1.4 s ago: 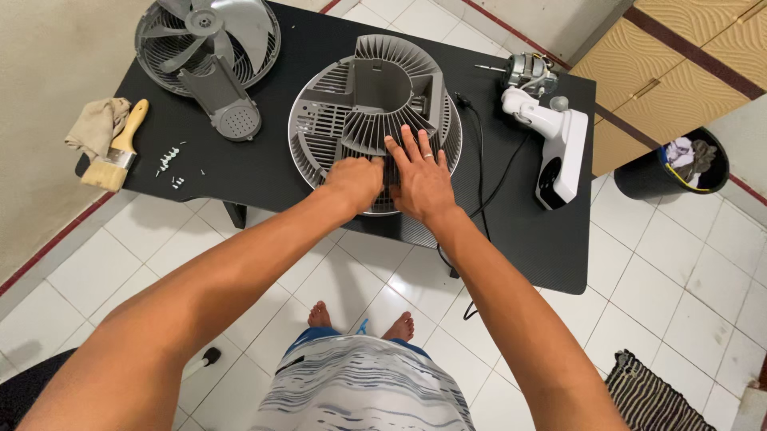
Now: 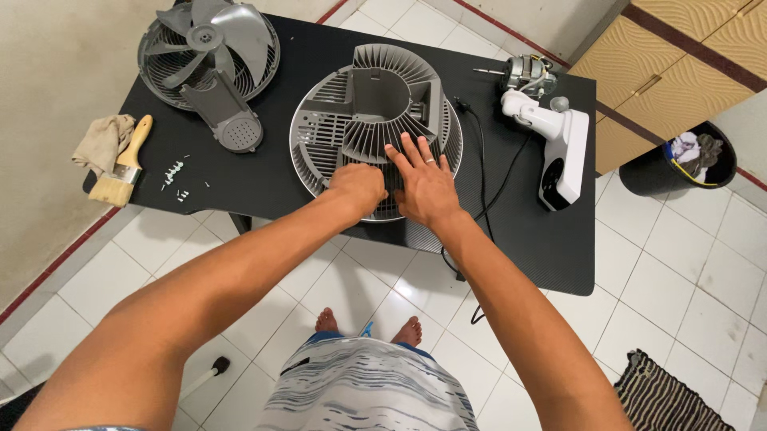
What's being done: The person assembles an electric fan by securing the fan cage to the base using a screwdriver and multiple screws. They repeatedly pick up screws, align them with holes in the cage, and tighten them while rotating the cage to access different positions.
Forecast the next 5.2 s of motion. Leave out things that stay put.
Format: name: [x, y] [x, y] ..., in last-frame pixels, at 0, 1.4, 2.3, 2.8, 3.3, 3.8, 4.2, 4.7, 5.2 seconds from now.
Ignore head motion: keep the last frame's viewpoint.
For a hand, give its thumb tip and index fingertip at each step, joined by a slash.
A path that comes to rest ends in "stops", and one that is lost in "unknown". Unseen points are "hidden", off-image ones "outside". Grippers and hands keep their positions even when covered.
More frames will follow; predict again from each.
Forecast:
round grey fan cage: [375, 136] [378, 134] [375, 135] [375, 135] [375, 135] [375, 136] [368, 137] [366, 131] [360, 128]
screwdriver with dark handle: hidden hidden hidden hidden hidden [385, 175] [367, 167] [305, 225] [289, 166]
left hand: [381, 199]/[370, 194] [375, 201]/[379, 190] [373, 191]/[377, 186] [370, 193]/[375, 183] [372, 197]/[377, 193] [372, 194]/[381, 180] [372, 183]/[366, 171] [314, 178]/[305, 190] [295, 130]/[288, 146]
right hand: [398, 197]/[389, 147] [404, 196]/[389, 145] [396, 195]/[388, 147] [398, 194]/[388, 146] [397, 195]/[389, 146] [399, 196]/[389, 147] [399, 185]/[392, 144] [449, 129]/[448, 125] [421, 163]/[429, 159]

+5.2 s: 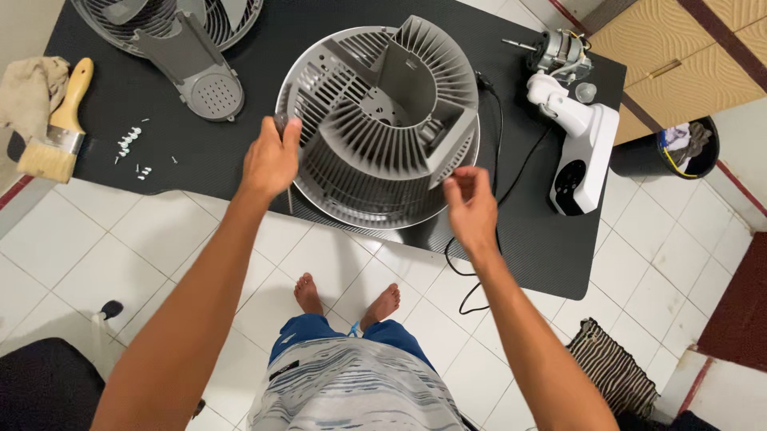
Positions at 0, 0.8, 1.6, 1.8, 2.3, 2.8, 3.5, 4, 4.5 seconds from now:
screwdriver with dark handle: [285, 162] [158, 179] [177, 178] [177, 172] [305, 244] [323, 227] [354, 228] [348, 223] [354, 219]
small silver screw: [174, 159] [174, 159] [260, 201] [282, 211] [338, 238] [358, 235] [386, 232] [384, 230] [394, 224]
left hand: [296, 119]/[282, 132] [170, 170]/[163, 178] [195, 167]/[183, 176] [191, 167]/[176, 172] [325, 247]/[320, 237] [328, 224]/[323, 211] [362, 219]/[352, 211] [359, 216]/[350, 208] [367, 211]/[352, 200]
right hand: [449, 180]/[458, 174] [310, 211]/[309, 194] [283, 232]/[281, 211] [290, 239]/[289, 219] [344, 235]/[332, 239] [382, 246]/[374, 242] [396, 237]/[384, 229] [393, 232]/[384, 228] [403, 229]/[393, 223]

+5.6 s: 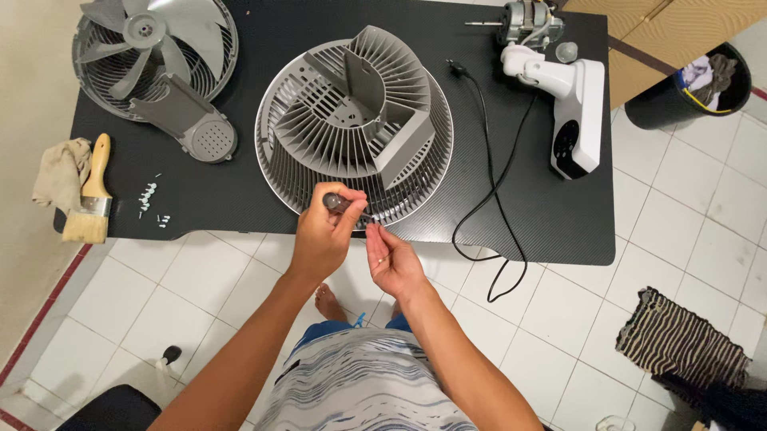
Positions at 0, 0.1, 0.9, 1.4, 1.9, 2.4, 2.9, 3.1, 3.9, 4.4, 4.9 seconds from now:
screwdriver with dark handle: [342, 207] [343, 207] [363, 205] [361, 208] [367, 218] [366, 205] [379, 205] [385, 215] [387, 212] stops
left hand: [360, 205]/[351, 195] [362, 204]/[353, 196] [384, 205]/[372, 194] [381, 207]/[371, 197] [386, 217]/[372, 204] [382, 211]/[365, 199] [386, 218]/[371, 196] [379, 212]/[374, 200] [371, 218]/[379, 208] [381, 218]/[377, 209] [373, 219]/[377, 214]
right hand: [384, 228]/[378, 226] [384, 232]/[378, 230] [387, 234]/[375, 223] [402, 241]/[388, 234] [391, 237]/[386, 228] [371, 221]/[372, 201] [371, 219]/[377, 198] [371, 220]/[376, 200] [374, 220]/[381, 199] [373, 221]/[386, 207] [375, 223]/[381, 199]

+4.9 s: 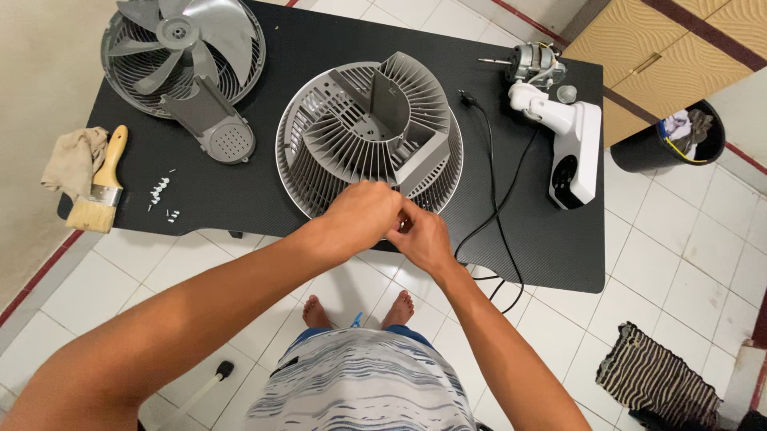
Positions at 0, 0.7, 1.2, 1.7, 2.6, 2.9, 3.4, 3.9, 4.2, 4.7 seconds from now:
right hand: [384, 230]/[391, 209] [388, 226]/[398, 217] [386, 235]/[391, 219] [381, 235]/[389, 221] [385, 225]/[392, 216] [391, 221]/[393, 216] [386, 223]/[397, 221] [382, 233]/[390, 222] [384, 226]/[396, 221] [387, 235]/[399, 227]

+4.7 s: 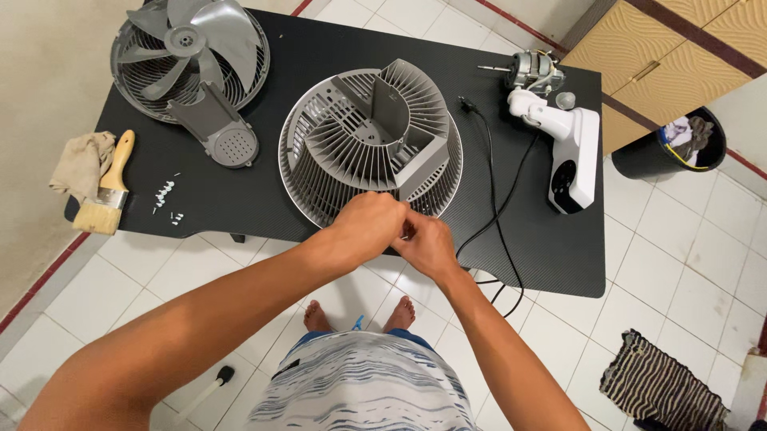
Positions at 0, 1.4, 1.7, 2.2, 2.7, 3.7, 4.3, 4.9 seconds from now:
screwdriver with dark handle: hidden [403, 218] [363, 208] [160, 256] [178, 225] [215, 175] [303, 181] [301, 185]
left hand: [388, 232]/[396, 223] [390, 231]/[386, 229] [363, 220]/[353, 213] [145, 229]/[154, 237] [187, 221]/[181, 221] [224, 170]/[216, 155] [321, 166]/[317, 166] [317, 170]/[313, 170]
right hand: [389, 236]/[401, 228] [414, 223]/[429, 167] [374, 216]/[375, 191] [201, 237]/[198, 234] [203, 210]/[192, 196] [249, 157]/[246, 166] [455, 142]/[461, 121] [456, 153]/[460, 135]

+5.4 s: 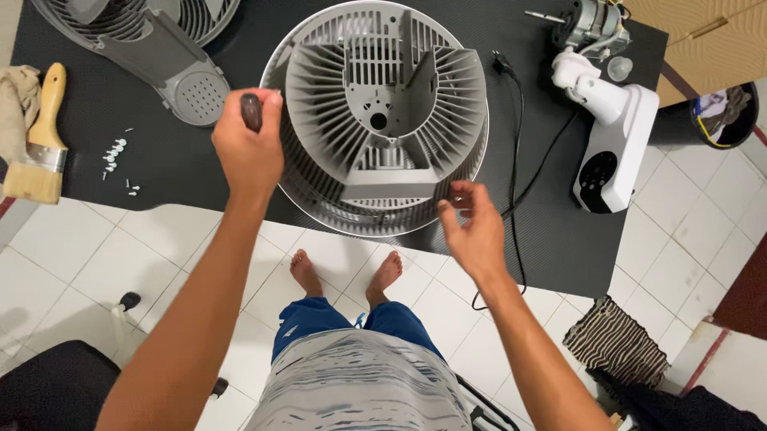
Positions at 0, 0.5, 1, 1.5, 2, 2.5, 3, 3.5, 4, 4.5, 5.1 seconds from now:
screwdriver with dark handle: [252, 111] [334, 223] [355, 236] [319, 243] [325, 256] [342, 273] [340, 271] [339, 266] [344, 262] [353, 270] [346, 259]
small silver screw: hidden hidden hidden [365, 229] [371, 229] [372, 230] [377, 235] [381, 241] [381, 234] hidden hidden
left hand: [275, 95]/[269, 100] [347, 221]/[346, 209] [370, 244]/[361, 235] [267, 199]/[297, 238] [289, 220]/[315, 253] [322, 250]/[337, 276] [323, 248]/[337, 275] [310, 237]/[333, 261] [310, 234]/[336, 261] [350, 249]/[352, 271] [382, 244]/[374, 257]
right hand: [441, 202]/[455, 186] [407, 227]/[393, 225] [374, 230]/[370, 231] [374, 231]/[360, 226] [376, 235]/[358, 220] [377, 232]/[363, 229] [378, 232]/[365, 232] [380, 234]/[372, 235] [381, 231]/[371, 228] [382, 229]/[373, 237] [382, 231]/[369, 245]

